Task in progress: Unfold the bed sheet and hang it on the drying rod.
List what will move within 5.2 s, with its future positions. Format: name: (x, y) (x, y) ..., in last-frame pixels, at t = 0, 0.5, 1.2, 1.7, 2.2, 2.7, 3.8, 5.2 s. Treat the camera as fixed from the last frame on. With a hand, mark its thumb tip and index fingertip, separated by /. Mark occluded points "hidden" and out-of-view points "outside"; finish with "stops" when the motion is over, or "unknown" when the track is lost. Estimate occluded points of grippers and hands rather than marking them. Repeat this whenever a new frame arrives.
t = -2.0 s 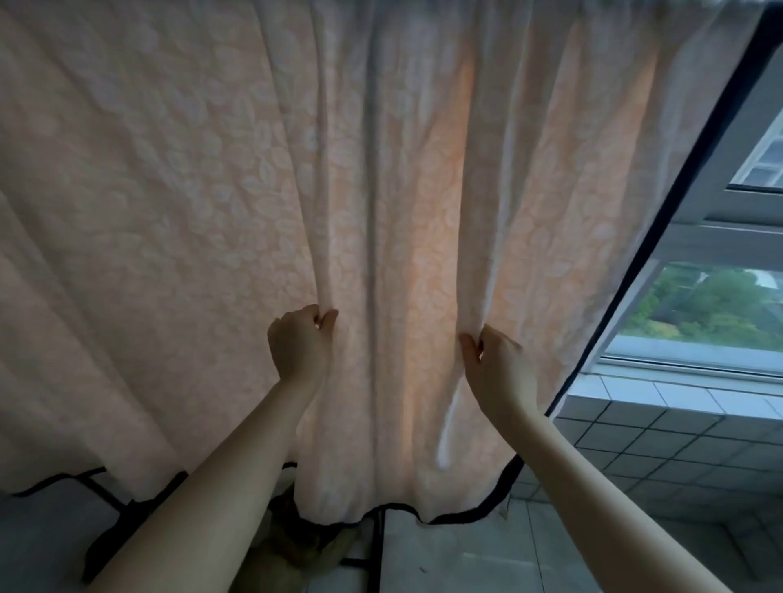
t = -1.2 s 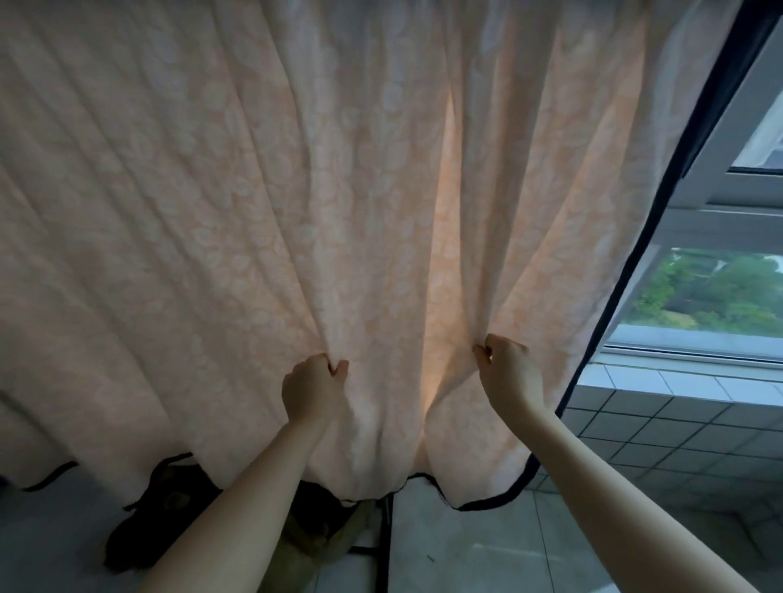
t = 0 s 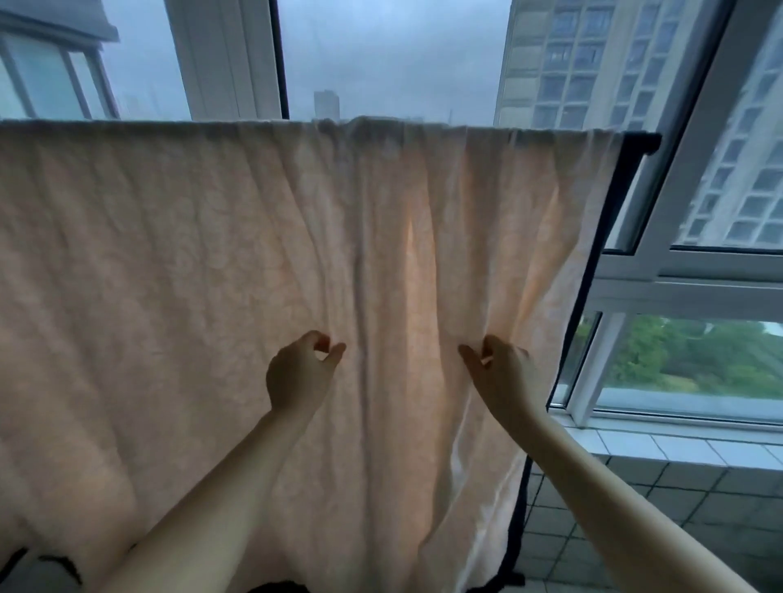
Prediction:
pink leaf-patterned bed sheet with dark trim: (294, 318) (294, 318) (340, 277) (338, 265) (323, 257) (307, 254) (270, 264) (128, 260)
left hand: (343, 343)/(331, 351) (344, 161)/(331, 175) (403, 110)/(403, 118) (352, 116)/(351, 117) (303, 87)/(306, 91) (279, 130)/(284, 120) (174, 113)/(163, 141) (36, 110)/(34, 118)
right hand: (462, 345)/(478, 366) (510, 158)/(507, 166) (524, 106)/(526, 106) (480, 112)/(484, 117) (424, 81)/(426, 80) (384, 116)/(386, 114) (269, 104)/(277, 116) (143, 121)/(156, 123)

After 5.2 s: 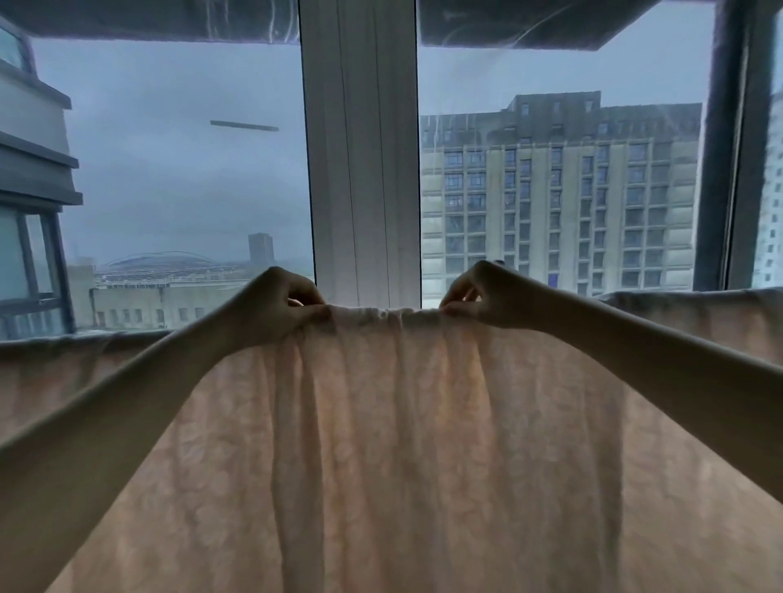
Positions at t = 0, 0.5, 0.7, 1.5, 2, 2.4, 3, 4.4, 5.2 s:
pink leaf-patterned bed sheet with dark trim: (391, 459) (371, 455) (364, 457) (320, 456) (263, 462) (205, 484) (170, 488) (91, 499) outside
left hand: (332, 310)/(327, 317) (296, 290)/(298, 297) (274, 296)/(275, 306) (195, 311)/(200, 313) (148, 338)/(159, 340) (128, 324)/(136, 331) (57, 304)/(67, 304) outside outside
right hand: (443, 311)/(441, 310) (407, 290)/(409, 291) (389, 289)/(392, 288) (339, 304)/(341, 308) (259, 313)/(266, 315) (234, 325)/(248, 321) (213, 281)/(219, 284) (108, 326)/(134, 329) outside

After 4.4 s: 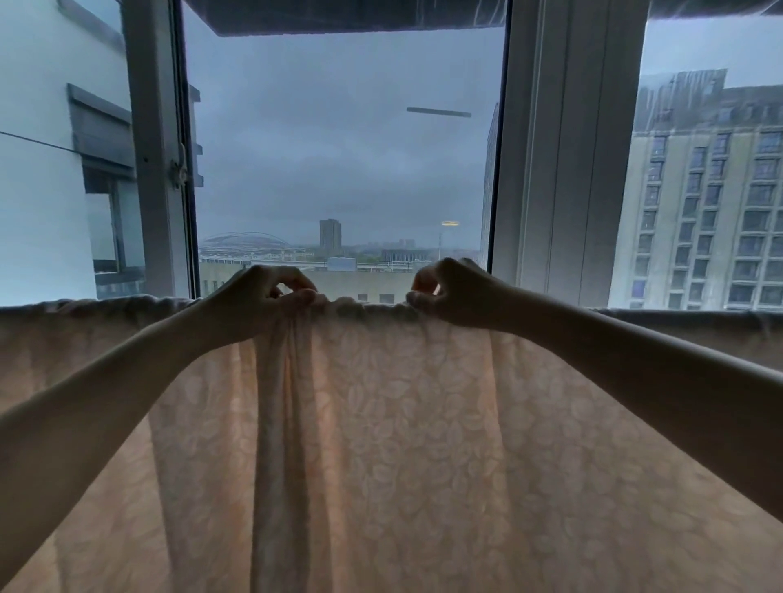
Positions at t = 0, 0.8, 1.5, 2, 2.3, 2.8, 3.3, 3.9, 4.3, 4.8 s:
pink leaf-patterned bed sheet with dark trim: (404, 452) (283, 441) (225, 444) (212, 440) (212, 442) (171, 436) (139, 429) (109, 452) (96, 453) (75, 447)
left hand: (318, 293)/(320, 297) (229, 290)/(232, 295) (213, 306)/(231, 302) (161, 282)/(162, 284) (160, 286)/(156, 288) (105, 299)/(116, 299) (68, 248)/(72, 253) (41, 313)/(63, 306) (16, 301)/(13, 302) outside
right hand: (407, 298)/(417, 302) (305, 289)/(307, 286) (275, 296)/(275, 296) (265, 281)/(272, 287) (239, 288)/(244, 293) (155, 302)/(172, 296) (159, 249)/(167, 252) (114, 290)/(126, 296) (80, 303)/(101, 304) (50, 283)/(57, 288)

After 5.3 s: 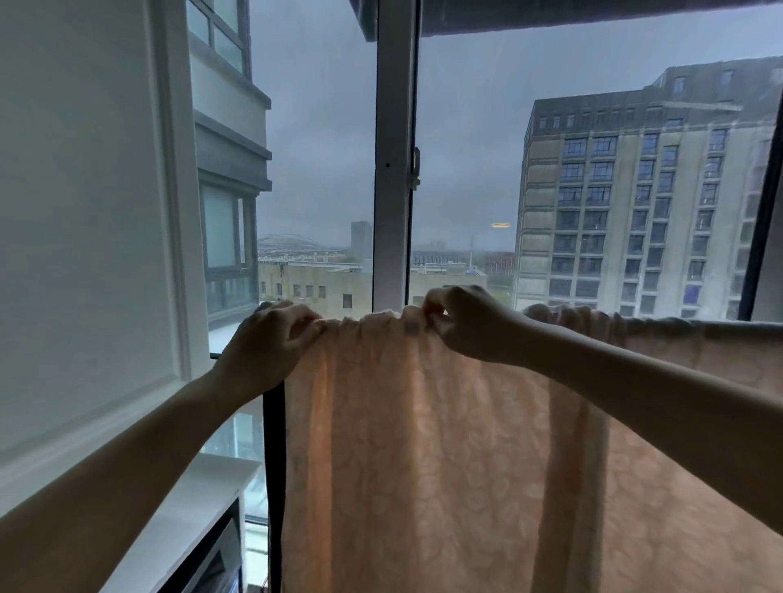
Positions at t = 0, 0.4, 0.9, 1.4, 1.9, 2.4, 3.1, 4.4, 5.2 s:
pink leaf-patterned bed sheet with dark trim: (508, 465) (476, 452) (418, 447) (378, 466) (359, 481) (388, 486) (424, 479) (460, 487) (499, 480)
left hand: (325, 321)/(322, 321) (292, 309)/(293, 311) (192, 296)/(198, 310) (264, 352)/(263, 360) (167, 382)/(170, 391) (235, 467)/(248, 439) (268, 372)/(271, 369) (258, 324)/(266, 325) (365, 321)/(375, 312)
right hand: (434, 313)/(424, 320) (397, 310)/(405, 315) (347, 293)/(358, 299) (294, 298)/(304, 304) (284, 303)/(293, 309) (300, 308)/(307, 314) (358, 311)/(370, 317) (460, 322)/(464, 319) (533, 300)/(534, 305)

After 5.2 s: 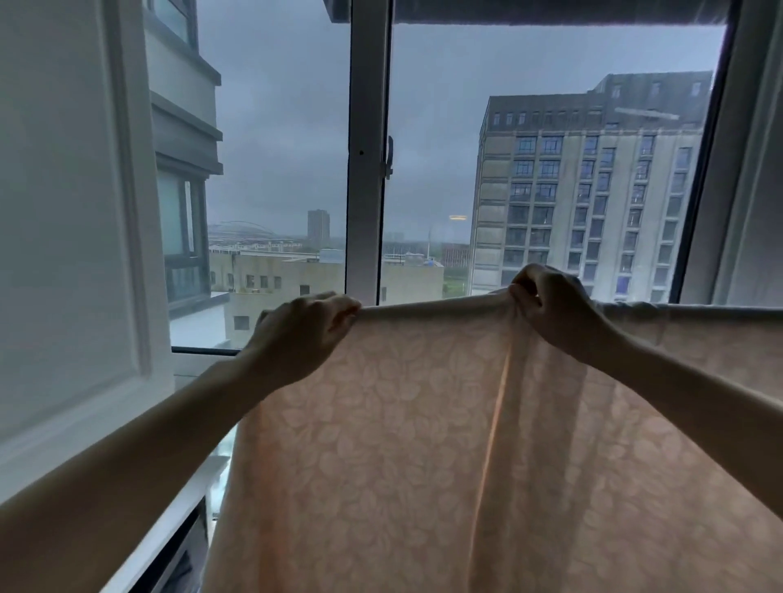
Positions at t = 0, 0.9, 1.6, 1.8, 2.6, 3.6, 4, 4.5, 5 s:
pink leaf-patterned bed sheet with dark trim: (483, 452) (548, 429) (579, 432) (577, 434) (671, 421) (729, 424) (727, 421) (757, 419) outside
left hand: (354, 308)/(362, 299) (505, 302)/(480, 323) (526, 308)/(518, 302) (517, 311)/(510, 301) (645, 312)/(616, 306) (642, 322)/(693, 294) (656, 314)/(702, 296) (715, 327)/(779, 304) outside/(782, 306)
right hand: (510, 286)/(511, 291) (564, 304)/(561, 299) (645, 298)/(639, 294) (630, 305)/(624, 298) (720, 308)/(708, 306) outside outside outside outside

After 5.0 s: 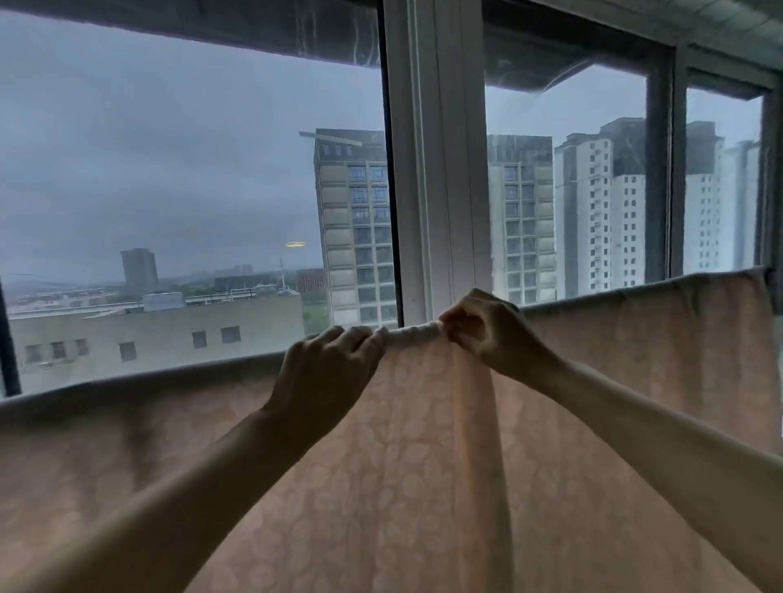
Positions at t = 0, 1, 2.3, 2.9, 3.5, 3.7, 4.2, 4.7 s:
pink leaf-patterned bed sheet with dark trim: (422, 459) (480, 445) (480, 437) (517, 428) (577, 409) (581, 404) (586, 398) (582, 394)
left hand: (381, 345)/(382, 332) (453, 337)/(464, 321) (439, 334)/(449, 320) (499, 327)/(515, 307) (551, 309)/(532, 302) (551, 308)/(533, 302) stops
right hand: (447, 334)/(441, 324) (504, 318)/(496, 312) (532, 306)/(525, 304) (545, 299)/(534, 297) (566, 303)/(557, 296) (565, 294)/(554, 293) (604, 279)/(594, 279) (601, 288)/(594, 287)

